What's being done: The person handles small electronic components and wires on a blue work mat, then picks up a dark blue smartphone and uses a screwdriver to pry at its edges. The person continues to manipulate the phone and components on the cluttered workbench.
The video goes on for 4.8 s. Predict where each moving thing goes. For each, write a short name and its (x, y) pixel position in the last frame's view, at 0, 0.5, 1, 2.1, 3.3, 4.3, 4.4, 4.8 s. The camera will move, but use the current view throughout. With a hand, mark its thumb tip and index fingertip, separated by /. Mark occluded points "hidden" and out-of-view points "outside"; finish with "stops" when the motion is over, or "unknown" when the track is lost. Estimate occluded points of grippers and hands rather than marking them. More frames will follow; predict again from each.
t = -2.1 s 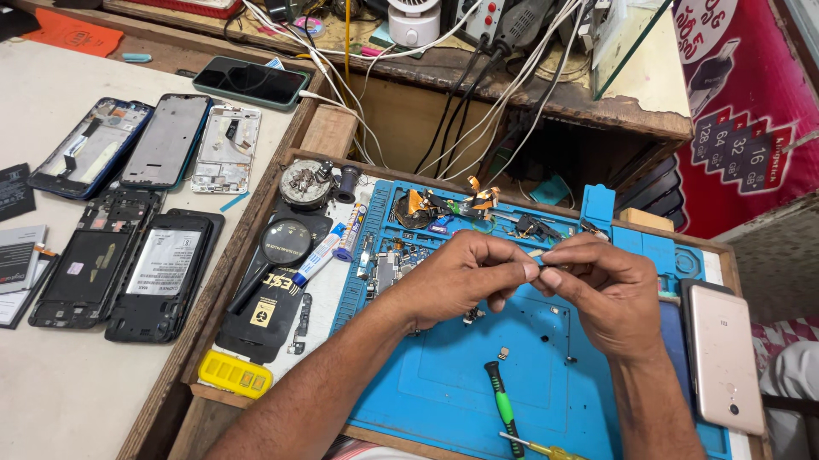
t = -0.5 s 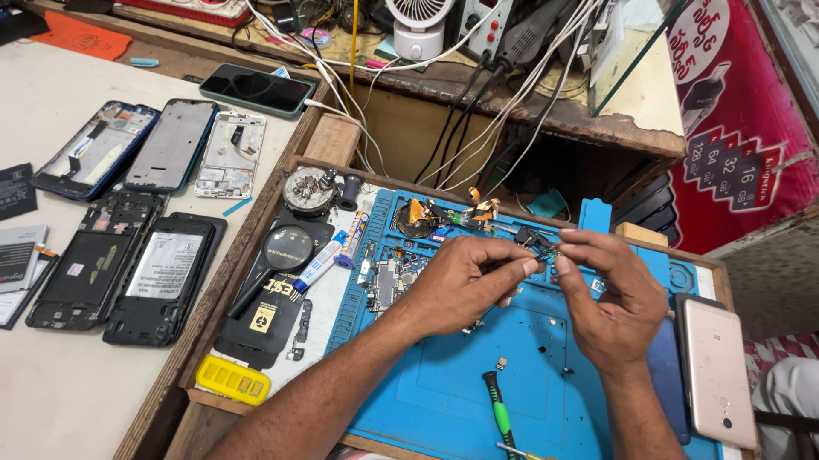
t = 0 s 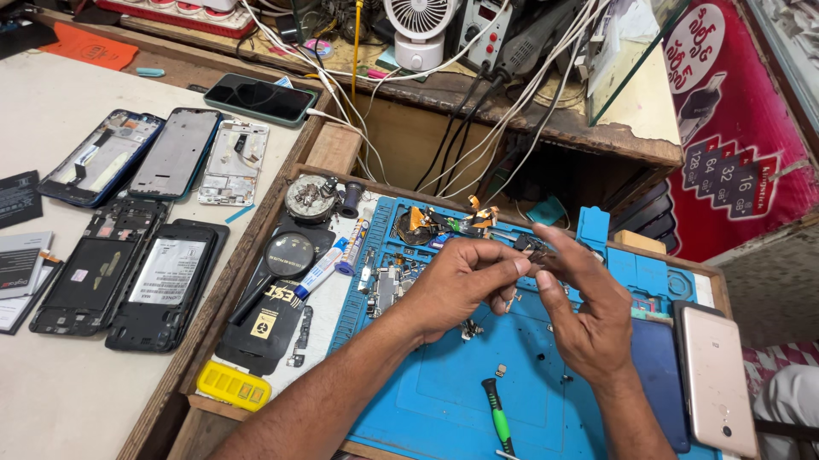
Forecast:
right hand: (540, 278)/(557, 228) (541, 285)/(580, 222) (543, 282)/(545, 251) (527, 287)/(533, 233) (535, 284)/(546, 230) (538, 280)/(538, 261) stops

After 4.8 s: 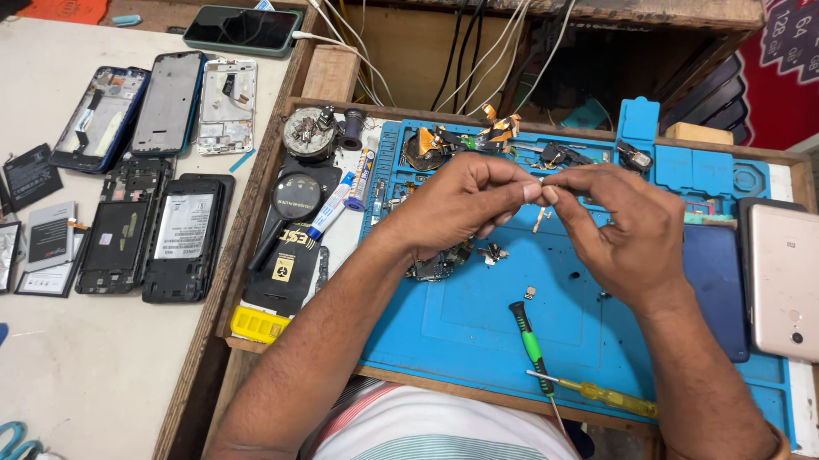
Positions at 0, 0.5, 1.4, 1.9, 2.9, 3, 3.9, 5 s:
thin black cable strip: (541, 183) (529, 181) (505, 183) (521, 167) (532, 163) (531, 163) (534, 159) (522, 153)
left hand: (532, 189)/(544, 207) (517, 190)/(513, 199) (465, 192)/(452, 198) (453, 114)/(459, 102) (494, 163)/(494, 169) (492, 157)/(490, 171) (494, 166)/(490, 164) (449, 142)/(450, 147)
right hand: (550, 191)/(558, 178) (541, 191)/(544, 179) (557, 179)/(560, 175) (574, 170)/(573, 165) (579, 171)/(577, 167) (581, 170)/(578, 166) (587, 160)/(588, 162) (582, 169)/(582, 165)

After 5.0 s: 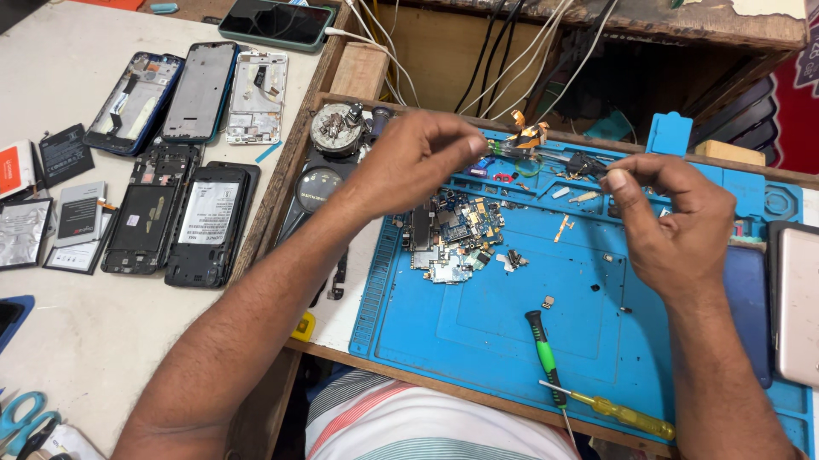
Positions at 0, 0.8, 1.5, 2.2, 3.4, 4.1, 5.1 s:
thin black cable strip: (553, 157) (588, 170) (566, 194) (565, 167) hidden (580, 190) (554, 196)
left hand: (478, 143)/(478, 148) (578, 178)/(566, 184) (554, 221)/(548, 218) (535, 154)/(512, 172) (617, 181)/(623, 163) (563, 194)/(565, 189) (548, 206)/(548, 202)
right hand: (615, 177)/(616, 172) (613, 173)/(617, 167) (609, 175)/(614, 174) (612, 176)/(615, 173) (621, 174)/(625, 172) (602, 188)/(603, 180) (563, 212)/(568, 193)

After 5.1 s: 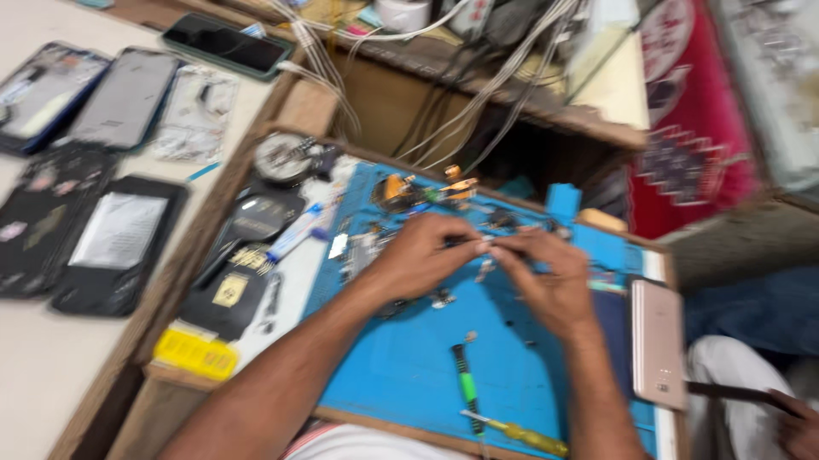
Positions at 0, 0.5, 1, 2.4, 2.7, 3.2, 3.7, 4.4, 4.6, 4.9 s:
thin black cable strip: (488, 240) (480, 232) (506, 242) (490, 223) (488, 221) (486, 234) (488, 257) stops
bunch of orange and black flex cables: (429, 192) (429, 192) (429, 192) (429, 192) (429, 192) (429, 192) (429, 192) (429, 192) (429, 192) (454, 189)
left hand: (484, 249)/(482, 246) (458, 235)/(459, 234) (487, 243)/(481, 241) (469, 222)/(465, 219) (460, 216)/(457, 212) (451, 240)/(449, 234) (454, 251)/(458, 250) (454, 171)/(452, 163) (458, 198)/(445, 185) (444, 209)/(448, 184)
right hand: (494, 255)/(499, 239) (502, 243)/(500, 249) (591, 240)/(563, 248) (516, 238)/(521, 223) (523, 240)/(520, 236) (521, 246)/(521, 243) (516, 271)/(529, 264) (575, 213)/(570, 216) (602, 206)/(593, 213) (592, 206)/(588, 213)

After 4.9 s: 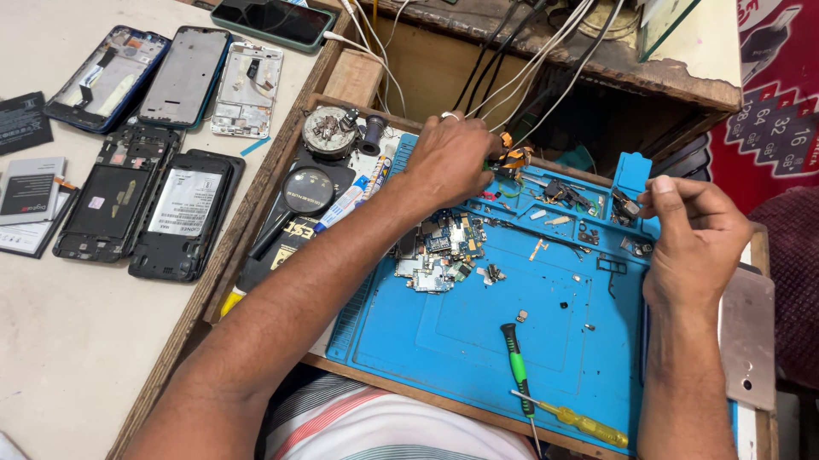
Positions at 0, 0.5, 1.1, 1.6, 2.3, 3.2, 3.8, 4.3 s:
bunch of orange and black flex cables: (507, 157) (547, 146) (575, 218) (566, 219) (552, 196) stops
left hand: (490, 182)/(496, 155) (531, 149)/(528, 146) (568, 209)/(570, 203) (539, 212)/(550, 193) (409, 111)/(406, 106) (516, 153)/(523, 129) (483, 261)/(486, 246) (500, 251)/(499, 244)
right hand: (661, 181)/(655, 190) (670, 178)/(669, 180) (588, 222)/(581, 205) (585, 226)/(602, 203) (522, 268)/(529, 244) (545, 280)/(542, 254) (574, 324)/(581, 296) (561, 350)/(566, 319)

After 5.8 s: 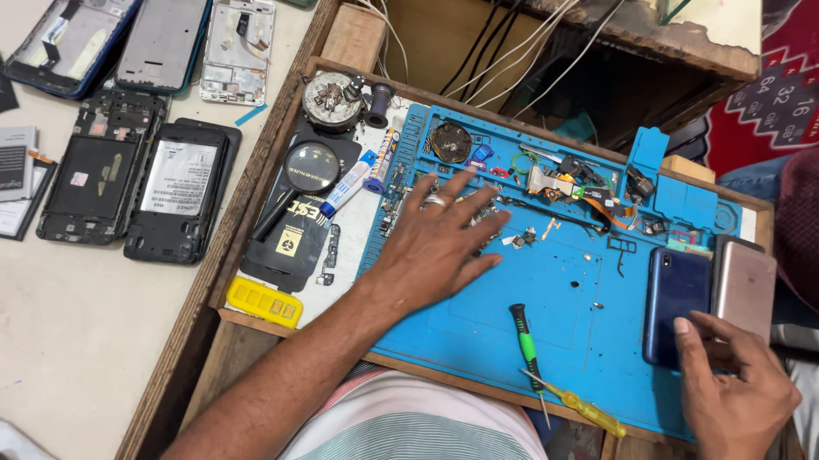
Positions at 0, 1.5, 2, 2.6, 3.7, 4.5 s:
dark blue smartphone: (677, 307) (677, 307) (674, 314) (637, 327) stops
rose gold smartphone: (745, 296) (745, 296) (745, 296) (761, 317) (783, 311) (761, 308)
black smartphone: (718, 275) (718, 275) (718, 275) (732, 300) (777, 311) (730, 300)
left hand: (495, 261)/(498, 221) (393, 210)/(392, 198) (392, 209)/(390, 194) (394, 202)/(393, 187) stops
right hand: (686, 330)/(702, 325) (647, 335)/(705, 321) (640, 325)/(711, 297) (717, 333)/(784, 317) (804, 349)/(803, 383) (718, 346)/(759, 343)

